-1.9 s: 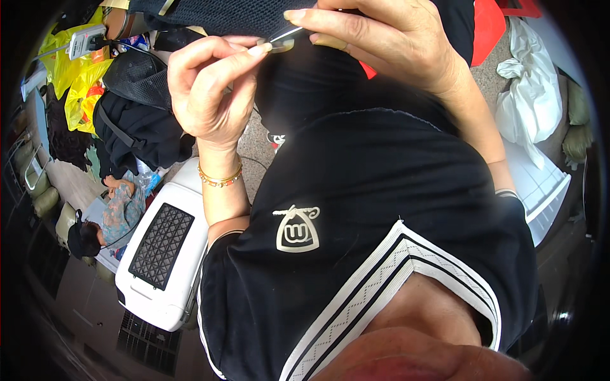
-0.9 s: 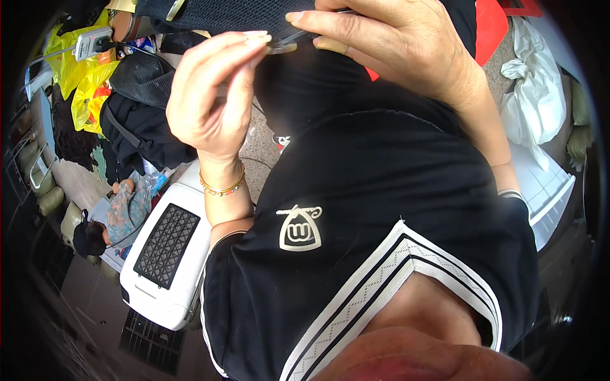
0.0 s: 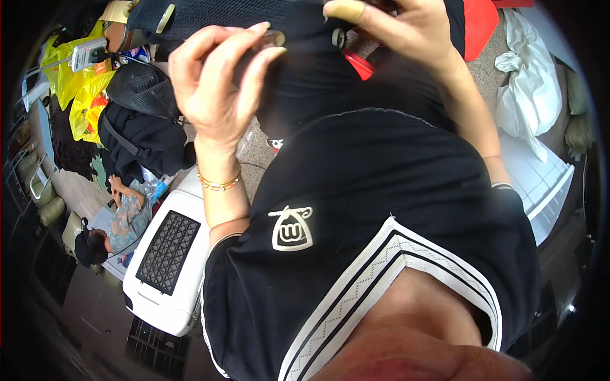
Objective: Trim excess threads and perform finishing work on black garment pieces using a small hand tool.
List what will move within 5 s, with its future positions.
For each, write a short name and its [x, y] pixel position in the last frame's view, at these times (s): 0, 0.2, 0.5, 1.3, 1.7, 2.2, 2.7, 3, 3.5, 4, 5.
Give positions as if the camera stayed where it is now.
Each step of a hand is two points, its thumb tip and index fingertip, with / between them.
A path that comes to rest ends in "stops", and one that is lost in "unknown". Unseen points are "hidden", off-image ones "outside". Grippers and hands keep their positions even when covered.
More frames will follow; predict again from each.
thread snips: [315, 1] outside outside outside outside outside outside outside outside outside outside
black knit cardigan with buttons: [248, 13] [273, 7] outside outside outside outside outside outside outside outside [225, 2]
left hand: [277, 48]/[259, 28] [224, 25]/[205, 17] [129, 17]/[115, 22] [183, 19]/[177, 5] [171, 18]/[172, 9] [170, 17]/[169, 7] [170, 19]/[166, 6] [170, 20]/[166, 4] [170, 19]/[166, 3] [168, 17]/outside [171, 10]/outside
right hand: [328, 6]/outside outside outside outside outside outside outside outside outside outside outside

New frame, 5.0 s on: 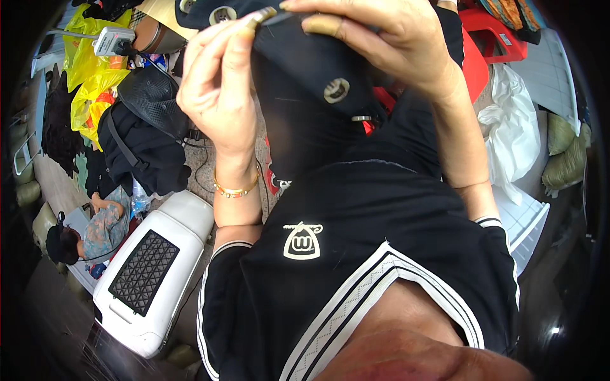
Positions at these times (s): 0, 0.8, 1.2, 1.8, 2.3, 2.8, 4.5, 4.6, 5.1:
thread snips: [291, 14] [389, 66] [377, 83] [356, 100] [351, 107] [344, 100] [376, 73] [375, 76] [371, 72]
black knit cardigan with buttons: [291, 43] [315, 50] [308, 60] [297, 72] [300, 72] [314, 68] [314, 68] [316, 23] [312, 56]
left hand: [240, 30]/[244, 16] [308, 94]/[307, 66] [303, 101]/[308, 87] [290, 110]/[296, 98] [284, 107]/[295, 93] [299, 82]/[306, 71] [204, 33]/[220, 24] [220, 26]/[233, 24] [276, 96]/[267, 84]
right hand: [310, 20]/outside [390, 74]/[386, 50] [376, 94]/[372, 64] [365, 102]/[364, 79] [361, 106]/[358, 90] [357, 98]/[371, 87] [369, 88]/[364, 59] [367, 90]/[365, 61] [365, 85]/[362, 52]

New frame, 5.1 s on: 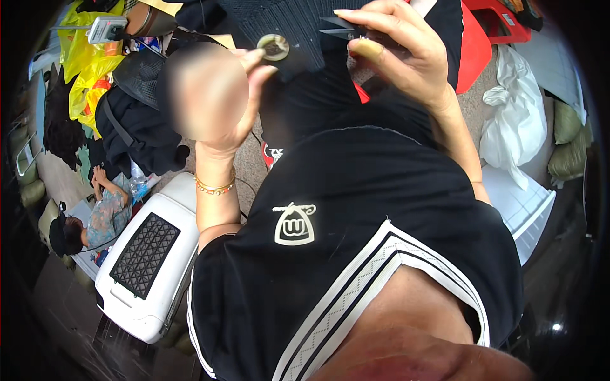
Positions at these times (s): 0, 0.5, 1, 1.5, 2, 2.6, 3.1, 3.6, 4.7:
thread snips: [355, 30] [342, 33] [326, 40] [325, 41] [322, 47] [303, 50] [297, 50] [376, 14] [342, 22]
black knit cardigan with buttons: [291, 17] [280, 16] [278, 24] [275, 27] [274, 29] [271, 32] [270, 31] outside outside
left hand: [259, 60]/[246, 46] [280, 63]/[256, 38] [276, 60]/[258, 53] [273, 63]/[256, 53] [275, 65]/[263, 57] [277, 64]/[266, 57] [277, 63]/[267, 56] [302, 66]/[298, 38] [272, 17]/[268, 16]
right hand: [351, 45]/[343, 11] [340, 48]/[329, 11] [334, 50]/[316, 16] [333, 52]/[315, 15] [331, 53]/[314, 23] [323, 47]/[304, 28] [319, 46]/[312, 34] [367, 27]/outside [301, 33]/[290, 2]

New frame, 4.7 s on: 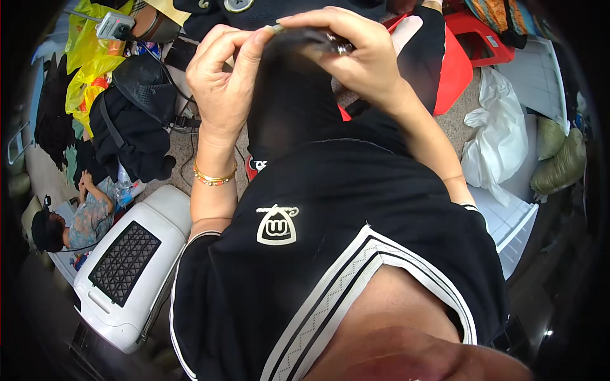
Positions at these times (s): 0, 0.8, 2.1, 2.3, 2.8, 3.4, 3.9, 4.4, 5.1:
thread snips: [329, 42] [327, 86] [299, 41] [356, 44] [444, 46] [496, 59] [453, 33] [505, 123] [427, 56]
black knit cardigan with buttons: [286, 10] [306, 33] [273, 22] outside outside outside outside [454, 84] outside
left hand: [269, 34]/[266, 33] [272, 54]/[272, 44] [262, 47]/[264, 45] [278, 48]/[278, 44] [211, 14]/outside outside outside [459, 105]/[459, 73] [386, 16]/[406, 2]
right hand: [292, 51]/[285, 21] [318, 95]/[307, 65] [309, 52]/[300, 25] [324, 66]/[314, 25] unknown

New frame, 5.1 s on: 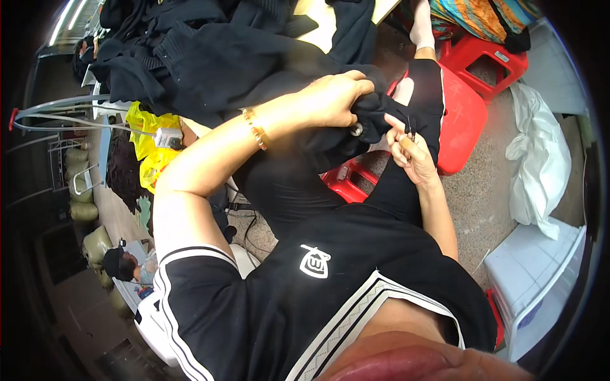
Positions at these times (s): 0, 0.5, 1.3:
black knit cardigan with buttons: [305, 95] [426, 224] [387, 153]
left hand: [351, 117]/[368, 90] [483, 244]/[510, 194] [355, 116]/[368, 94]
right hand: [404, 133]/[389, 115] [455, 145]/[445, 133] [430, 167]/[422, 160]

